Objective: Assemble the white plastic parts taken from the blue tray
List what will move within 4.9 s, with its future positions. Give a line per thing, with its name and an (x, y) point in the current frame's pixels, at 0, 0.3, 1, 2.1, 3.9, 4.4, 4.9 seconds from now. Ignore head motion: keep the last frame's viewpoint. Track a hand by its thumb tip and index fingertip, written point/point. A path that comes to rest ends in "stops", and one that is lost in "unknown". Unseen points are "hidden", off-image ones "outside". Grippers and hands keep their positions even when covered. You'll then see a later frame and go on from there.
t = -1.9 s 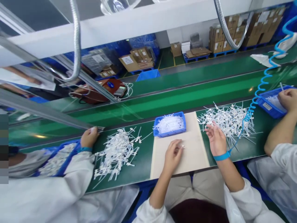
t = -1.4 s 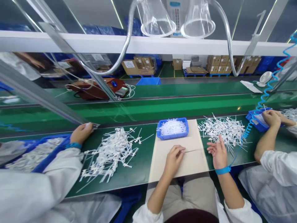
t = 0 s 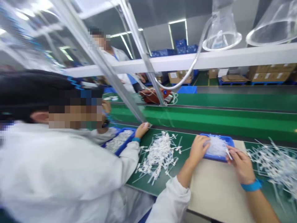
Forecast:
left hand: (209, 143)/(210, 141) (209, 144)/(211, 142) (215, 153)/(218, 151) (218, 154)/(220, 155) (219, 156)/(218, 155) (221, 157)/(220, 156) (221, 155)/(219, 154)

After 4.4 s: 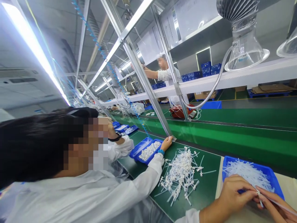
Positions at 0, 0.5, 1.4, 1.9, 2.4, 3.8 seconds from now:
left hand: (260, 197)/(258, 195) (261, 194)/(257, 191) (257, 189)/(259, 194) (252, 184)/(255, 188) (253, 186)/(255, 189) (261, 197)/(258, 192)

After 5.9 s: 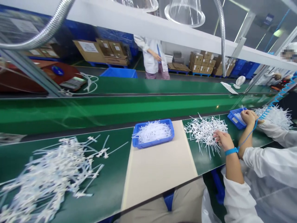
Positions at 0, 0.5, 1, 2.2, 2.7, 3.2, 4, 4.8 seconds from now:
white plastic connector with tube: hidden hidden hidden (110, 151) (167, 161) (171, 155) (176, 147) (176, 146)
right hand: (216, 130)/(214, 133) (217, 134)/(216, 142) unknown

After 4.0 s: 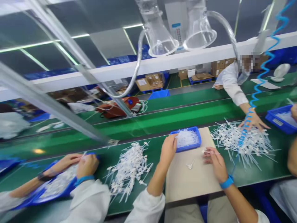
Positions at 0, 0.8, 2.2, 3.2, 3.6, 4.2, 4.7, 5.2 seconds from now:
white plastic connector with tube: (204, 152) (204, 151) (206, 154) (201, 164) (202, 160) (208, 185) (206, 191) (208, 192)
left hand: (175, 140)/(178, 136) (177, 136)/(176, 135) (189, 159)/(191, 161) (197, 164)/(199, 165) (204, 188)/(206, 189) (202, 180)/(204, 182) (204, 189)/(205, 191) (202, 192)/(205, 196)
right hand: (211, 151)/(206, 149) (208, 150)/(202, 151) (205, 155)/(208, 153) (201, 164)/(202, 162) (202, 160)/(204, 159) (210, 185)/(210, 186) (208, 189)/(206, 191) (209, 190)/(207, 192)

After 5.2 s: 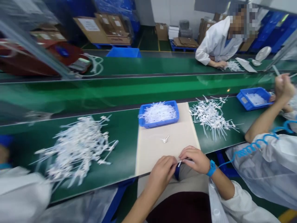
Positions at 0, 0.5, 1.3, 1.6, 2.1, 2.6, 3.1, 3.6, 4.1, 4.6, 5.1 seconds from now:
white plastic connector with tube: (180, 163) (185, 149) (178, 144) (178, 145) (176, 145) (177, 144) (177, 145) (176, 143) (177, 145) (215, 122) hidden
left hand: (174, 163)/(176, 166) (163, 149)/(161, 146) (176, 145)/(176, 146) (175, 146)/(177, 147) (174, 146)/(177, 147) (174, 145)/(177, 146) (175, 146)/(177, 147) (173, 144)/(175, 145) (174, 145)/(175, 147) (161, 146)/(159, 137) (162, 146)/(165, 146)
right hand: (181, 161)/(179, 163) (186, 154)/(185, 150) (178, 146)/(179, 143) (177, 145)/(178, 144) (176, 146)/(178, 145) (177, 145)/(178, 144) (177, 145)/(179, 145) (176, 144)/(176, 142) (175, 146)/(176, 145) (214, 120)/(215, 119) (223, 119)/(228, 113)

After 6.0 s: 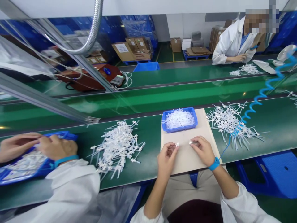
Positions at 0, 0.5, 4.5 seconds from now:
small white plastic connector: (177, 145) (186, 147) hidden
left hand: (177, 147)/(175, 145) (174, 141)/(175, 136) unknown

